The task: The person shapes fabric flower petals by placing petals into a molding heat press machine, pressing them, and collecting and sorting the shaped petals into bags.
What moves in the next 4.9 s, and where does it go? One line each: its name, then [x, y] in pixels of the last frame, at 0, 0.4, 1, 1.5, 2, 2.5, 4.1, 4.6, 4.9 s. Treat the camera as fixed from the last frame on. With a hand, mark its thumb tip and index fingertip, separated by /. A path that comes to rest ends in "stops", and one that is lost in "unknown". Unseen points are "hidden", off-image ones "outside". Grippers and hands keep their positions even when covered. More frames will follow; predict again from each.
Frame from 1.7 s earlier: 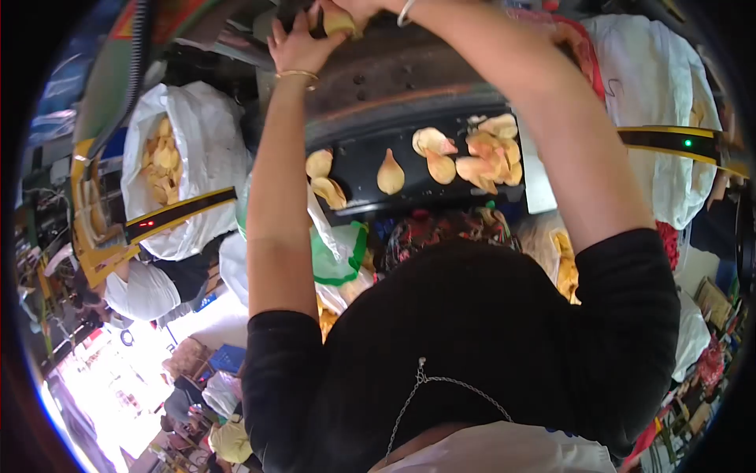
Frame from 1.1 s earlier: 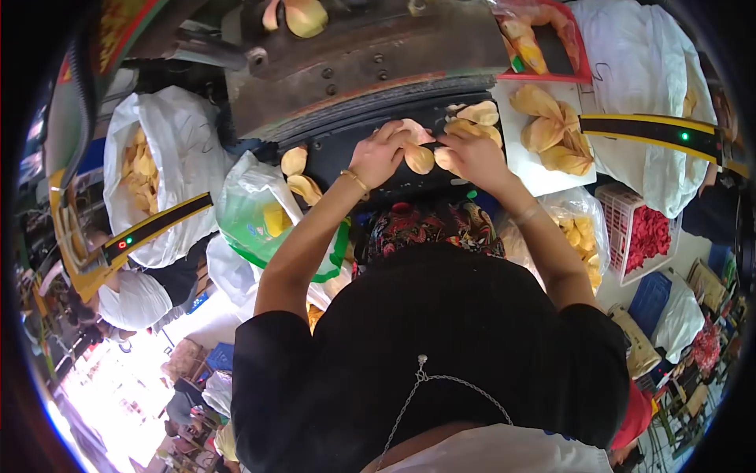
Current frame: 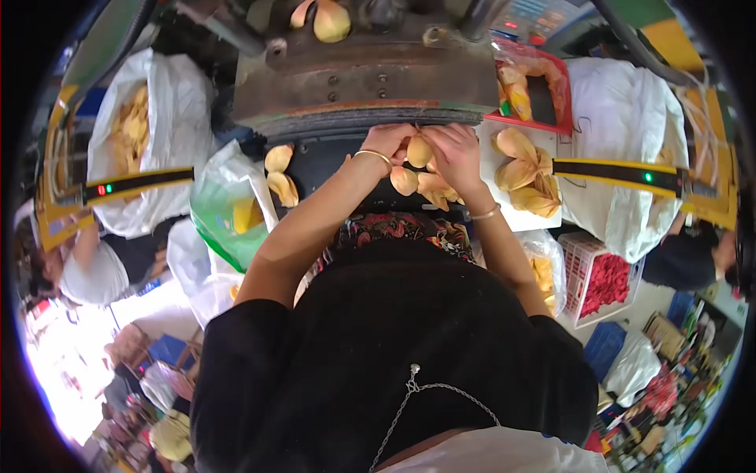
yellow-pink fabric petal stack: [418, 150] [393, 144] [388, 12] [386, 15] [384, 11] [388, 20] [393, 15] [396, 10] [385, 25]
left hand: [416, 126]/[416, 134] [392, 136]/[392, 135] outside outside outside outside [370, 14]/[363, 4] outside outside
right hand: [426, 139]/[426, 134] [415, 128]/[412, 130] outside outside/[378, 1] outside/[382, 6] outside outside outside outside

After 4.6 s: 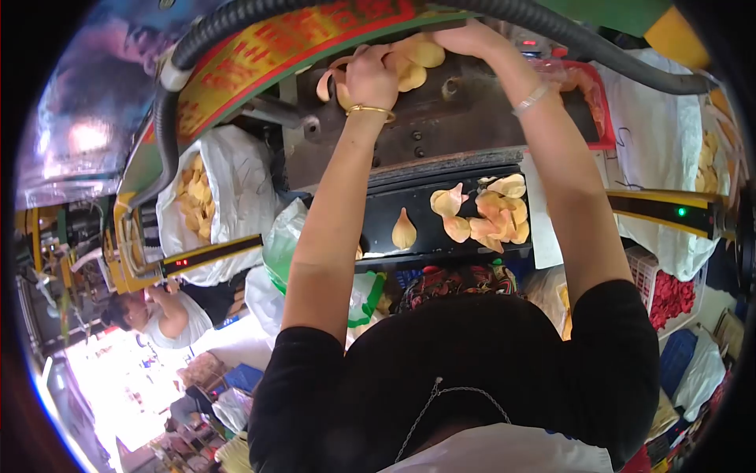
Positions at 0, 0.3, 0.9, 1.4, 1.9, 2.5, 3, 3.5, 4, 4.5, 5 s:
yellow-pink fabric petal stack: [411, 64] [408, 78] [408, 69] [408, 70] [403, 71] [397, 72] [397, 67] [396, 69] [390, 72] hidden hidden
left hand: [395, 54]/[388, 48] [393, 58]/[387, 55] [393, 75]/[378, 64] [400, 76]/[389, 70] unknown
right hand: [407, 30]/[403, 25] [186, 60]/[190, 53] [398, 40]/[388, 37] [410, 59]/[414, 49] unknown

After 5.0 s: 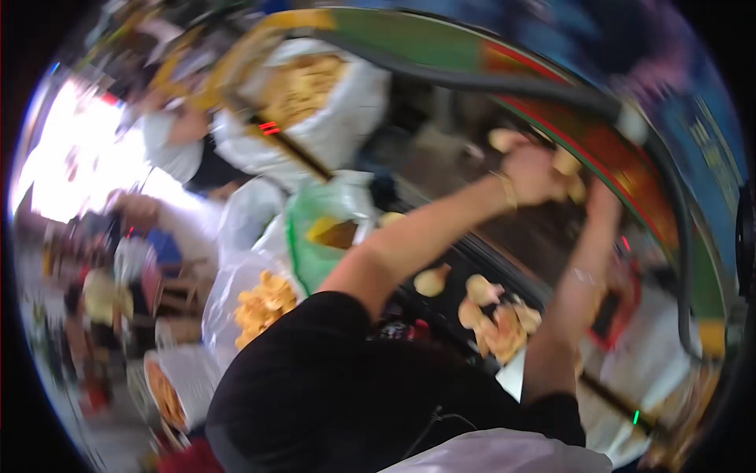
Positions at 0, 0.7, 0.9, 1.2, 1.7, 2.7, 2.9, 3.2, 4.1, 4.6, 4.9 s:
bunch of molded yellow petals: [569, 171] [506, 365] [507, 362] [508, 363] [510, 361] [551, 371] [557, 380] [559, 368] [555, 363] stops
yellow-pink fabric petal stack: hidden hidden hidden hidden hidden hidden hidden hidden [513, 320] [495, 300] [493, 301]
left hand: [560, 186]/[554, 178] [371, 284]/[362, 283] [380, 288]/[369, 286] [377, 289]/[367, 282] [380, 289]/[368, 281] [534, 379]/[549, 377] [562, 375]/[574, 376] [561, 361]/[573, 356] [554, 367]/[575, 347] [486, 303]/[492, 294] [485, 301]/[487, 293]
right hand: [596, 158]/[606, 142] [478, 380]/[482, 382] [475, 366]/[477, 368] [475, 362]/[477, 366] [475, 363]/[478, 367] [539, 412]/[545, 413] [558, 415]/[565, 414] [559, 401]/[573, 401] [552, 396]/[578, 399] [509, 340]/[512, 333] [503, 314]/[506, 308]

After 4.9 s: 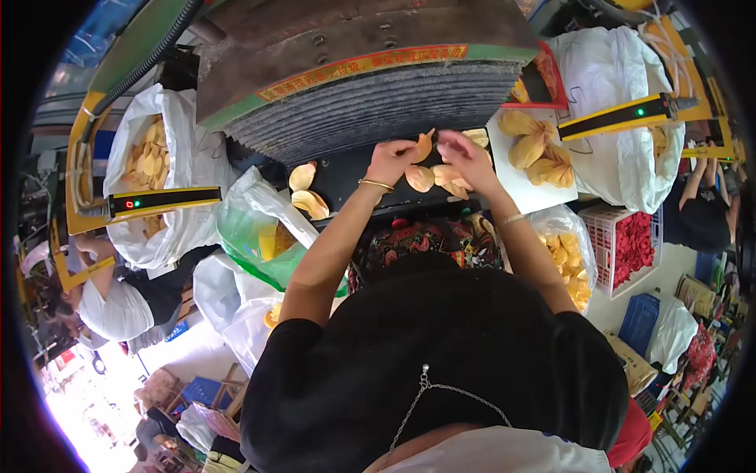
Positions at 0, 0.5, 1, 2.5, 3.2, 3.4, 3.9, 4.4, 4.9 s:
yellow-pink fabric petal stack: [422, 147] [418, 160] [404, 153] [393, 18] [392, 16] [392, 16] [391, 23] [394, 22] [385, 25]
yellow teardrop fabric petal: hidden hidden [434, 149] [479, 48] [455, 67] stops
left hand: [419, 155]/[414, 149] [417, 145]/[417, 149] [407, 140]/[399, 141] outside/[380, 3] outside outside [383, 3]/[378, 9] [382, 13]/[379, 20] [380, 19]/[376, 23]
right hand: [439, 147]/[437, 141] [425, 140]/[425, 140] [432, 124]/[432, 122] [483, 17]/[475, 14] outside outside outside/[376, 3] [380, 4]/[379, 13] [394, 1]/outside

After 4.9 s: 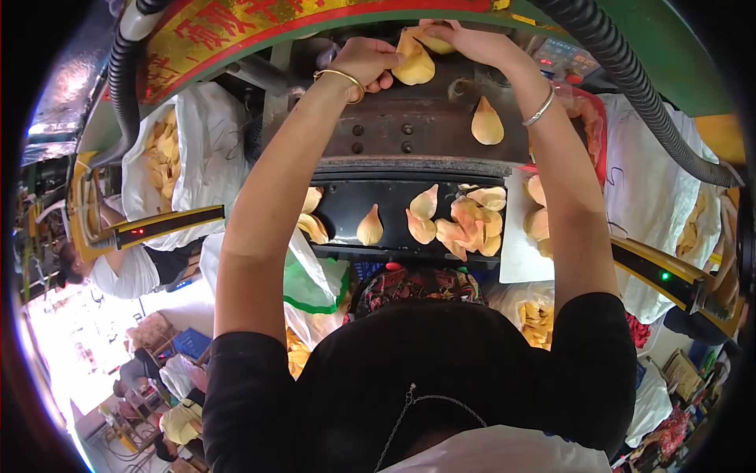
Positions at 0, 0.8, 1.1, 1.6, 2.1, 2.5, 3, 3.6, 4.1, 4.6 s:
yellow-pink fabric petal stack: [415, 59] [425, 58] [419, 60] [420, 56] [406, 52] [403, 59] [405, 57] [425, 48] stops
yellow teardrop fabric petal: hidden hidden hidden hidden hidden hidden hidden [301, 228] [298, 227] [320, 231]
yellow-pink fabric petal: [312, 228] [312, 228] [312, 228] [312, 228] [312, 228] [312, 228] [312, 228] [312, 228] [311, 228] [327, 233]
left hand: [405, 57]/[401, 59] [413, 58]/[399, 67] [407, 61]/[403, 65] [421, 61]/[415, 66] [395, 62]/[380, 51] [413, 55]/[406, 25] [407, 74]/[402, 31] [345, 230]/[341, 227] [310, 237]/[308, 234] [320, 227]/[319, 220]
right hand: [428, 33]/[422, 26] [414, 26]/[424, 28] [425, 38]/[426, 28] [421, 47]/[429, 42] [442, 37]/[443, 27] [437, 51]/[435, 41] [433, 50]/[433, 37] [381, 212]/[384, 207] [308, 225]/[321, 218] [343, 210]/[347, 213]

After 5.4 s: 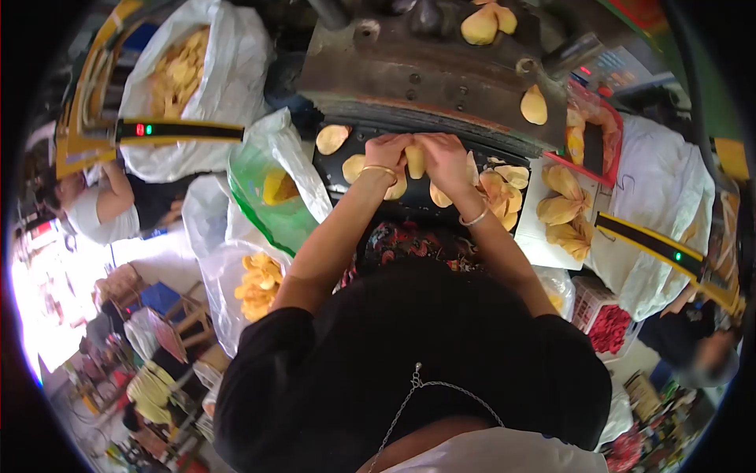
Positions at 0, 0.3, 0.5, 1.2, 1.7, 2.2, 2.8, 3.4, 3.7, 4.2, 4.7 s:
yellow teardrop fabric petal: [415, 158] [439, 158] [439, 162] [441, 19] stops
yellow-pink fabric petal: [353, 168] [353, 168] [355, 169] [394, 10] [399, 4] [404, 5] [383, 24] [394, 2] [397, 1] outside outside
left hand: [412, 130]/[412, 141] [392, 134]/[389, 137] [392, 160]/[385, 161] outside outside outside [414, 17]/[404, 12] outside outside [404, 2]/outside [402, 4]/outside
right hand: [422, 146]/[420, 140] [451, 144]/[447, 140] [443, 146]/[439, 144] outside outside outside outside outside outside [440, 11]/[444, 6] outside

